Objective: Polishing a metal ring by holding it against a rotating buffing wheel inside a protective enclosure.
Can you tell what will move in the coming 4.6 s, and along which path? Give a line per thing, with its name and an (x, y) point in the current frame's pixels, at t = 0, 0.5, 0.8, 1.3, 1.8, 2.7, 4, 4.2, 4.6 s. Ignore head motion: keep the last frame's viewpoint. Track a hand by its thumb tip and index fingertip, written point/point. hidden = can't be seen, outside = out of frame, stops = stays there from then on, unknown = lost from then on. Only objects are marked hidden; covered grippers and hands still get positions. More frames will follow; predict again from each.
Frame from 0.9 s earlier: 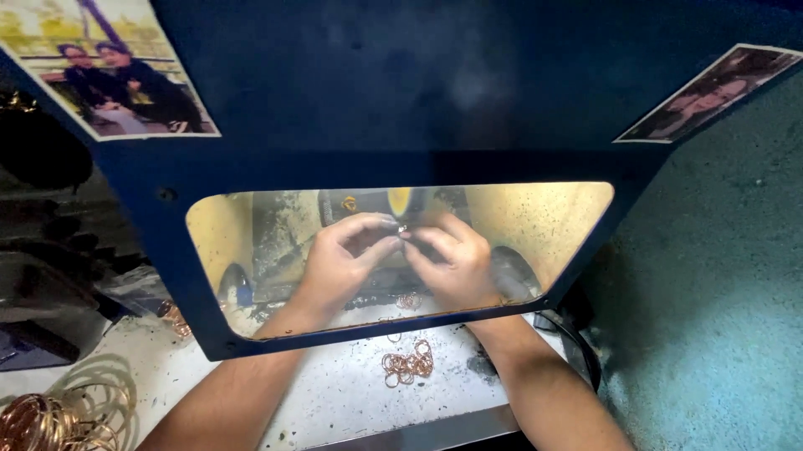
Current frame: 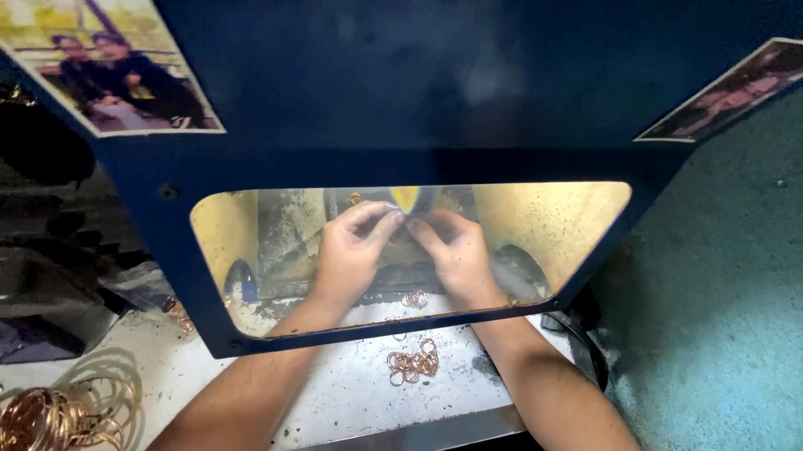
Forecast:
small shiny metal ring: (405, 217) (408, 217) (407, 218) (406, 236) (417, 227) (414, 223) (417, 244) (417, 242) (414, 225)
left hand: (401, 215)/(402, 209) (399, 215)/(403, 210) (398, 218)/(406, 215) (398, 230)/(405, 227) (410, 234)/(414, 229) (409, 226)/(413, 223) (414, 241)/(417, 241) (417, 242)/(415, 240) (411, 229)/(412, 226)
right hand: (402, 217)/(403, 219) (412, 217)/(409, 219) (405, 221)/(407, 228) (408, 244)/(407, 231) (416, 229)/(419, 219) (414, 227)/(419, 219) (415, 247)/(420, 243) (413, 252)/(415, 247) (418, 220)/(420, 224)

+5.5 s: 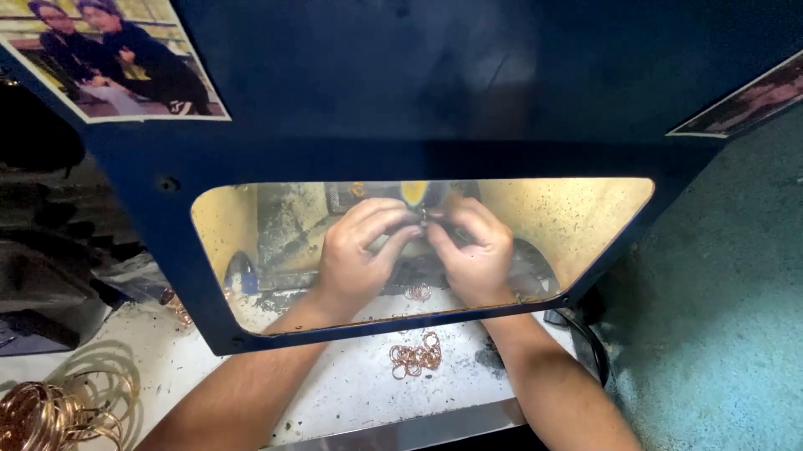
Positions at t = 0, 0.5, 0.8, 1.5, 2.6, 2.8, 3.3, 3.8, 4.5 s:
small shiny metal ring: (423, 217) (424, 214) (421, 215) (418, 212) (424, 233) (420, 220) (421, 254) (430, 278) hidden
thin metal ring: hidden hidden hidden hidden hidden (386, 224) (394, 242) (379, 226) hidden
left hand: (419, 225)/(420, 219) (419, 219)/(420, 212) (414, 219)/(417, 213) (411, 215)/(414, 211) (416, 231)/(420, 218) (414, 221)/(416, 214) (413, 259)/(406, 235) (403, 232)/(400, 225) (399, 224)/(396, 223)
right hand: (425, 217)/(428, 215) (424, 214)/(429, 210) (423, 215)/(427, 213) (420, 212)/(425, 212) (422, 231)/(423, 224) (424, 224)/(419, 214) (423, 264)/(422, 250) (430, 283)/(433, 278) (399, 307)/(397, 307)

